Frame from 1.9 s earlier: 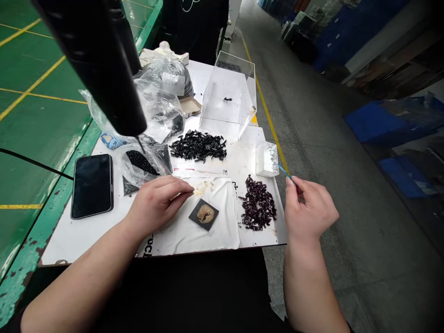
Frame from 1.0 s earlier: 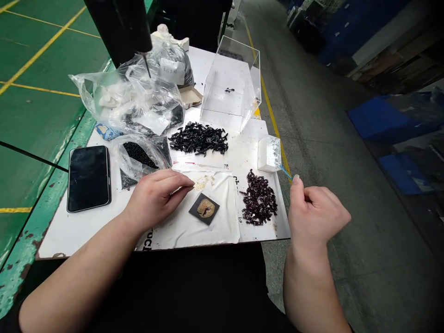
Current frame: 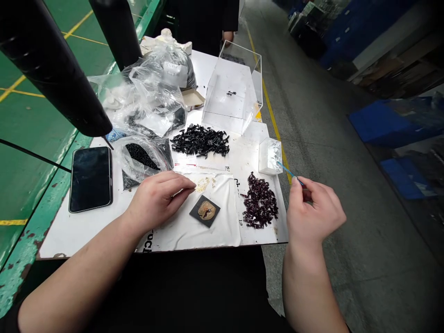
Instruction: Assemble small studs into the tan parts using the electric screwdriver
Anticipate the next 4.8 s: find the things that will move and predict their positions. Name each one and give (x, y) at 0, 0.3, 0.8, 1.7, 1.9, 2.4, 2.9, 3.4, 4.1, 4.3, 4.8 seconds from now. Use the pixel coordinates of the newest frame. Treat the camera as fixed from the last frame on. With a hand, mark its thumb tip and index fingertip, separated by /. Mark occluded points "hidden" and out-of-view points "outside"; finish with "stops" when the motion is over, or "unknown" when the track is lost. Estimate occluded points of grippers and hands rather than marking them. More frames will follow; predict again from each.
thin blue applicator stick: (288, 171) (284, 169) (279, 176) stops
small black plastic part: hidden hidden hidden hidden (213, 156) (215, 207) (209, 210) stops
left hand: (191, 188)/(195, 188) (191, 188)/(195, 189) (190, 187)/(195, 186) (176, 173)/(184, 170) (179, 177)/(187, 174) (189, 205)/(200, 207) (193, 209)/(204, 210) (199, 212)/(205, 213) stops
right hand: (297, 181)/(297, 179) (292, 178)/(291, 176) (279, 190)/(292, 180) (203, 155)/(199, 157) (215, 162)/(210, 158) (220, 207)/(218, 209) (215, 208)/(216, 212) (216, 209)/(214, 213) (218, 186)/(217, 190) stops

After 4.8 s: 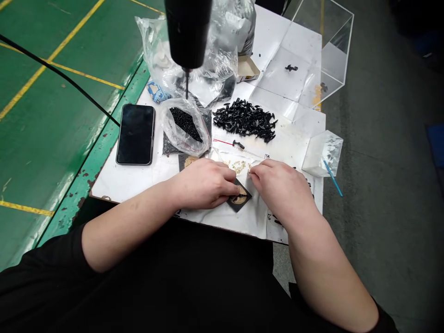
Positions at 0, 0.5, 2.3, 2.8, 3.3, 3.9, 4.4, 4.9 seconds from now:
black electric screwdriver: (188, 30) (188, 30) (188, 30) (255, 16) outside (402, 176) (393, 179) (375, 165)
left hand: (230, 193)/(239, 194) (230, 193)/(235, 195) (233, 179)/(245, 176) (237, 170)/(237, 171) (241, 186)/(234, 182) (241, 198)/(240, 196) (239, 196)/(241, 194) (238, 200)/(243, 202)
right hand: (256, 174)/(253, 178) (257, 175)/(252, 178) (312, 126)/(315, 97) unknown

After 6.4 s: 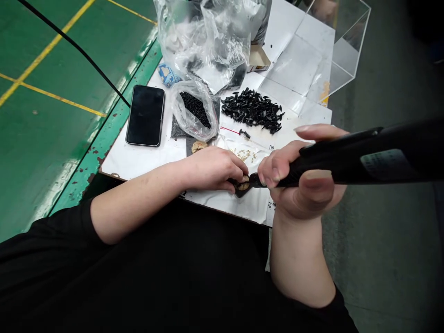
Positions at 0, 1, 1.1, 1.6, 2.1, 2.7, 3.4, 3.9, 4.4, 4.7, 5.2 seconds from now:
black electric screwdriver: (354, 159) outside outside stops
thin blue applicator stick: hidden (336, 168) (336, 168) (336, 168) (336, 168) (336, 168) (336, 168) (336, 168) (336, 168) (336, 168) (346, 164)
small black plastic part: (242, 184) (240, 183) (241, 179) (232, 167) (275, 124) (320, 78) stops
small dark red plastic part: hidden hidden hidden hidden hidden (281, 169) (242, 182) stops
left hand: (235, 189)/(245, 187) (240, 193)/(249, 179) (243, 195)/(252, 175) (244, 176)/(249, 158) (204, 113)/(195, 119) (201, 102)/(198, 106) (249, 169)/(246, 171) (243, 174)/(243, 177) (248, 185)/(243, 184) (247, 180)/(242, 182) (247, 176)/(246, 178)
right hand: (307, 174)/(303, 139) (251, 183)/(248, 183) (253, 181)/(250, 183) (265, 172)/(258, 174) (324, 131)/(313, 129) (290, 170)/(284, 173) (250, 186)/(243, 186) (251, 183)/(247, 180) (253, 181)/(247, 181) (335, 182)/(335, 174) (347, 174)/(350, 167)

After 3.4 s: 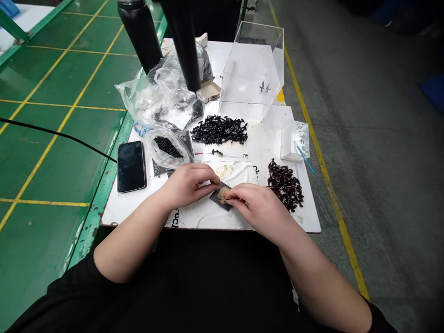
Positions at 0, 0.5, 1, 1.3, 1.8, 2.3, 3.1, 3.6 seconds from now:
thin blue applicator stick: (305, 159) (305, 159) (305, 159) (305, 159) (307, 154) (339, 160) (267, 193) (262, 192)
left hand: (220, 186)/(220, 188) (220, 191)/(222, 193) (228, 199)/(225, 199) (226, 195)/(223, 198) (224, 192)/(225, 193) (222, 191)/(223, 194) (218, 183)/(225, 183) (219, 184)/(224, 183)
right hand: (230, 199)/(224, 202) (232, 197)/(227, 194) (232, 194)/(227, 195) (295, 176)/(293, 168) (311, 163)/(313, 155) (375, 167)/(373, 167) (290, 191)/(288, 190) (286, 190)/(281, 188)

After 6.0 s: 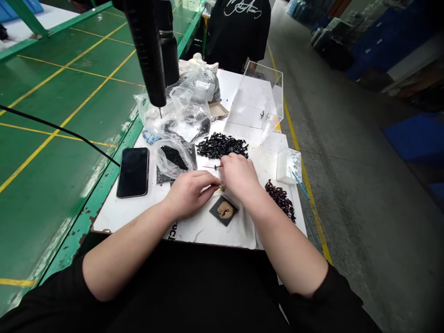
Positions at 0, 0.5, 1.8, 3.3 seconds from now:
small black plastic part: (218, 166) (231, 202) (227, 208) (226, 209)
left hand: (216, 186)/(220, 187) (213, 194)/(223, 197) (219, 209)/(224, 211) (216, 210)/(218, 213)
right hand: (223, 165)/(221, 166) (234, 204)/(233, 197) (233, 209)/(231, 212) (235, 210)/(230, 210)

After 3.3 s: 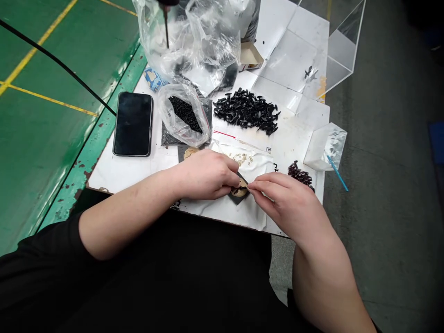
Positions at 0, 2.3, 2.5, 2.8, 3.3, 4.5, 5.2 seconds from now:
black electric screwdriver: (166, 9) outside outside outside outside (336, 146) (325, 129)
left hand: (229, 185)/(230, 189) (240, 162)/(241, 162) (241, 169)/(238, 166) (248, 182)/(239, 179) (249, 192)/(245, 185) (233, 198)/(240, 190) (235, 201)/(240, 193)

